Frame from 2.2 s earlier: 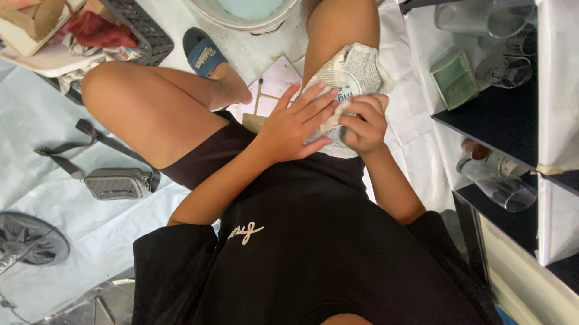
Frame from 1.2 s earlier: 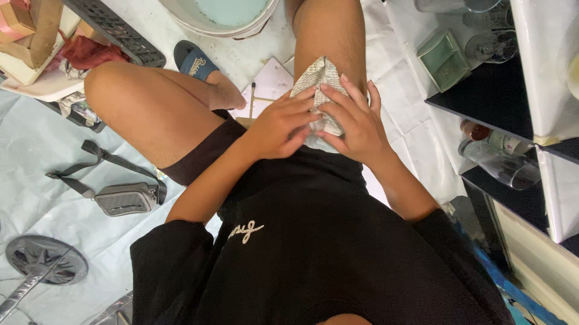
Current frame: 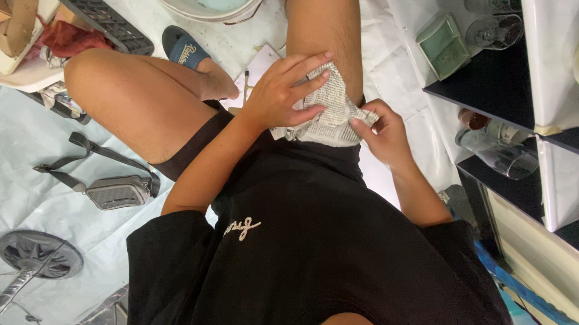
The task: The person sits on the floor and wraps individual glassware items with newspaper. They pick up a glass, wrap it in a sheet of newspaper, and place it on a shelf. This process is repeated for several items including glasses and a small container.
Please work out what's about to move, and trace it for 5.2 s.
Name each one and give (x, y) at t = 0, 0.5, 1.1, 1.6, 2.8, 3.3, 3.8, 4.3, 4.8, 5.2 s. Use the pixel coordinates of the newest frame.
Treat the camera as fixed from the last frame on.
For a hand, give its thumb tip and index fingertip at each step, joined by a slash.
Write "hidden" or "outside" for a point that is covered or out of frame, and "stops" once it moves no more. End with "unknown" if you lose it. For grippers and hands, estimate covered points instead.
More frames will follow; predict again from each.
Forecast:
small round dish wrapped in newspaper: (324, 107) (318, 101) (306, 102) (315, 97) (319, 82) (292, 74) (180, 36) outside outside outside
left hand: (324, 108)/(329, 76) (315, 106)/(326, 79) (283, 105)/(300, 94) (302, 107)/(300, 105) (310, 110)/(323, 105) (295, 95)/(298, 85) (193, 50)/(180, 16) outside outside outside
right hand: (353, 122)/(358, 113) (319, 137)/(316, 106) (309, 120)/(311, 94) (331, 104)/(332, 91) (335, 110)/(324, 86) (318, 81)/(305, 73) (235, 20)/outside outside outside outside

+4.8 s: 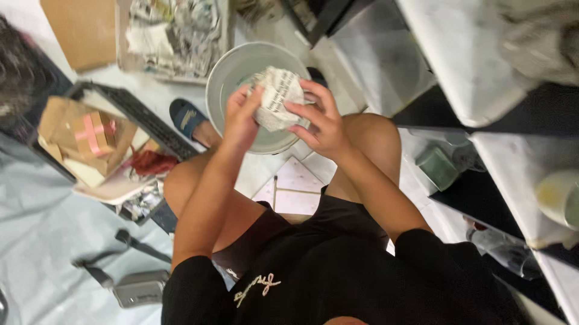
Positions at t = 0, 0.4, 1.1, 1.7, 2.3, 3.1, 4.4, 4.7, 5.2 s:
small round dish wrapped in newspaper: (278, 97) (428, 39) outside outside outside hidden hidden hidden hidden
newspaper sheet with blue headline: hidden hidden hidden hidden hidden hidden (214, 69) (264, 136) (344, 185)
left hand: (259, 87)/(269, 82) (397, 16)/(403, 26) (394, 4)/(415, 19) (369, 113)/(376, 114) (252, 88)/(263, 83) unknown
right hand: (286, 129)/(286, 107) (396, 73)/(396, 60) outside outside (276, 74)/(251, 70) (210, 99)/(191, 85) (225, 92)/(216, 71) (291, 149)/(290, 129) (352, 187)/(353, 163)

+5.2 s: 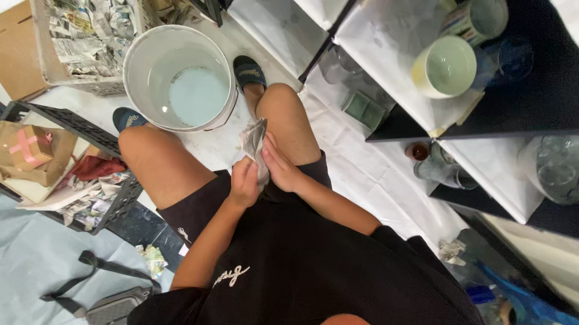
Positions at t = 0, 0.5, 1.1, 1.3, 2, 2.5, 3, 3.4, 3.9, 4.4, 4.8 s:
newspaper sheet with blue headline: (255, 149) (247, 167) (235, 148) (235, 136) (223, 118) (226, 143) (254, 142) (260, 155) (298, 151) (289, 153) (287, 152)
left hand: (255, 164)/(265, 152) (260, 171)/(255, 165) (231, 162)/(224, 160) (207, 151)/(207, 155) (215, 149)/(208, 140) (170, 145)/(163, 145) (207, 155)/(198, 147) (200, 119)/(197, 119) (237, 124)/(233, 123) (290, 178)/(289, 142) (310, 208)/(321, 172)
right hand: (266, 150)/(263, 128) (258, 168)/(241, 150) (249, 145)/(244, 141) (257, 122)/(252, 122) (239, 121)/(233, 118) (261, 113)/(254, 112) (292, 111)/(284, 114) (306, 170)/(305, 147) (364, 139)/(366, 141) (334, 115)/(337, 115) (350, 125)/(359, 116)

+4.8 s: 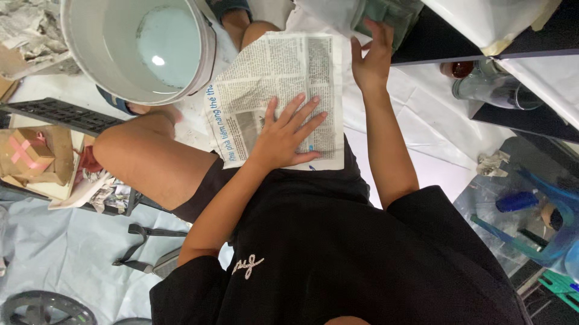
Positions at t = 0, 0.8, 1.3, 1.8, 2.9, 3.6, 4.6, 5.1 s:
newspaper sheet with blue headline: (280, 99) (277, 100) (256, 97) (258, 90) (279, 81) (284, 95) (288, 110) (281, 118)
green rectangular divided dish: (389, 18) (366, 29) (278, 89) (277, 74) (279, 78) (281, 77) (276, 94) (278, 97)
left hand: (321, 156)/(325, 114) (321, 147)/(322, 116) (318, 142)/(316, 130) (209, 100)/(194, 92) (258, 98)/(244, 84) (247, 96)/(250, 85) (261, 109)/(260, 100) (260, 75)/(252, 63)
right hand: (355, 37)/(364, 21) (363, 49)/(368, 43) (293, 122)/(277, 114) (290, 103)/(277, 102) (292, 110)/(287, 108) (295, 115)/(289, 114) (307, 59)/(309, 59) (299, 105)/(298, 92)

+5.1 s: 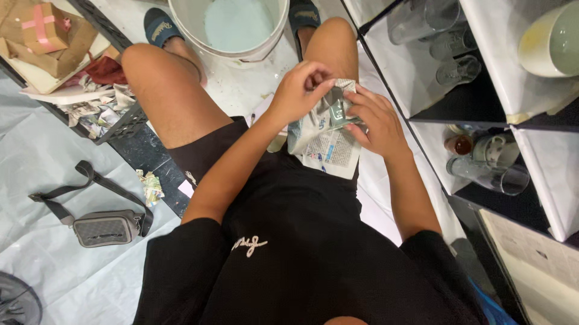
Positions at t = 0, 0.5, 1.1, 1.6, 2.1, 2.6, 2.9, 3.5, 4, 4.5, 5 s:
newspaper sheet with blue headline: (326, 128) (332, 122) (338, 122) (331, 117) (325, 113) (336, 110) (344, 102) (345, 96) (340, 94) (341, 74) outside
left hand: (329, 86)/(328, 73) (334, 91)/(337, 77) (334, 92)/(336, 80) (330, 95)/(336, 82) (305, 158)/(316, 143) (330, 113)/(332, 108) (331, 107)/(333, 103) (327, 126)/(336, 111) (307, 116)/(324, 107) (314, 101)/(327, 79) outside
right hand: (346, 125)/(353, 115) (352, 153)/(353, 120) (367, 140)/(361, 137) (341, 98)/(347, 82) (341, 92)/(339, 59) (336, 96)/(340, 68) (340, 115)/(337, 97) (328, 121)/(337, 122) (333, 115)/(328, 109) (345, 98)/(342, 89) outside

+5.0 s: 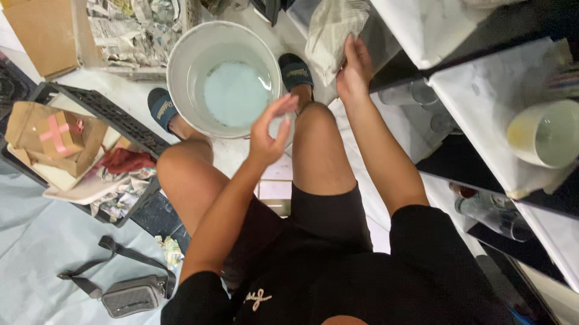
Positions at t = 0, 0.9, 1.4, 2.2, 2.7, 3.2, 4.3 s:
newspaper sheet with blue headline: (335, 38) (327, 6) outside stops
white plastic basket of crumpled newspaper: (131, 34) (131, 34) (131, 34) (131, 34) (134, 57) (138, 60) (96, 37)
left hand: (289, 119)/(289, 92) (297, 125)/(301, 107) (273, 122)/(268, 96) (168, 49)/(163, 45) (190, 73)/(187, 54) (166, 116)/(174, 98) (205, 61)/(197, 65)
right hand: (354, 39)/(348, 31) outside (324, 10)/(320, 4) (196, 116)/(179, 99) (188, 98)/(176, 81) (184, 128)/(170, 110) (185, 116)/(173, 97)

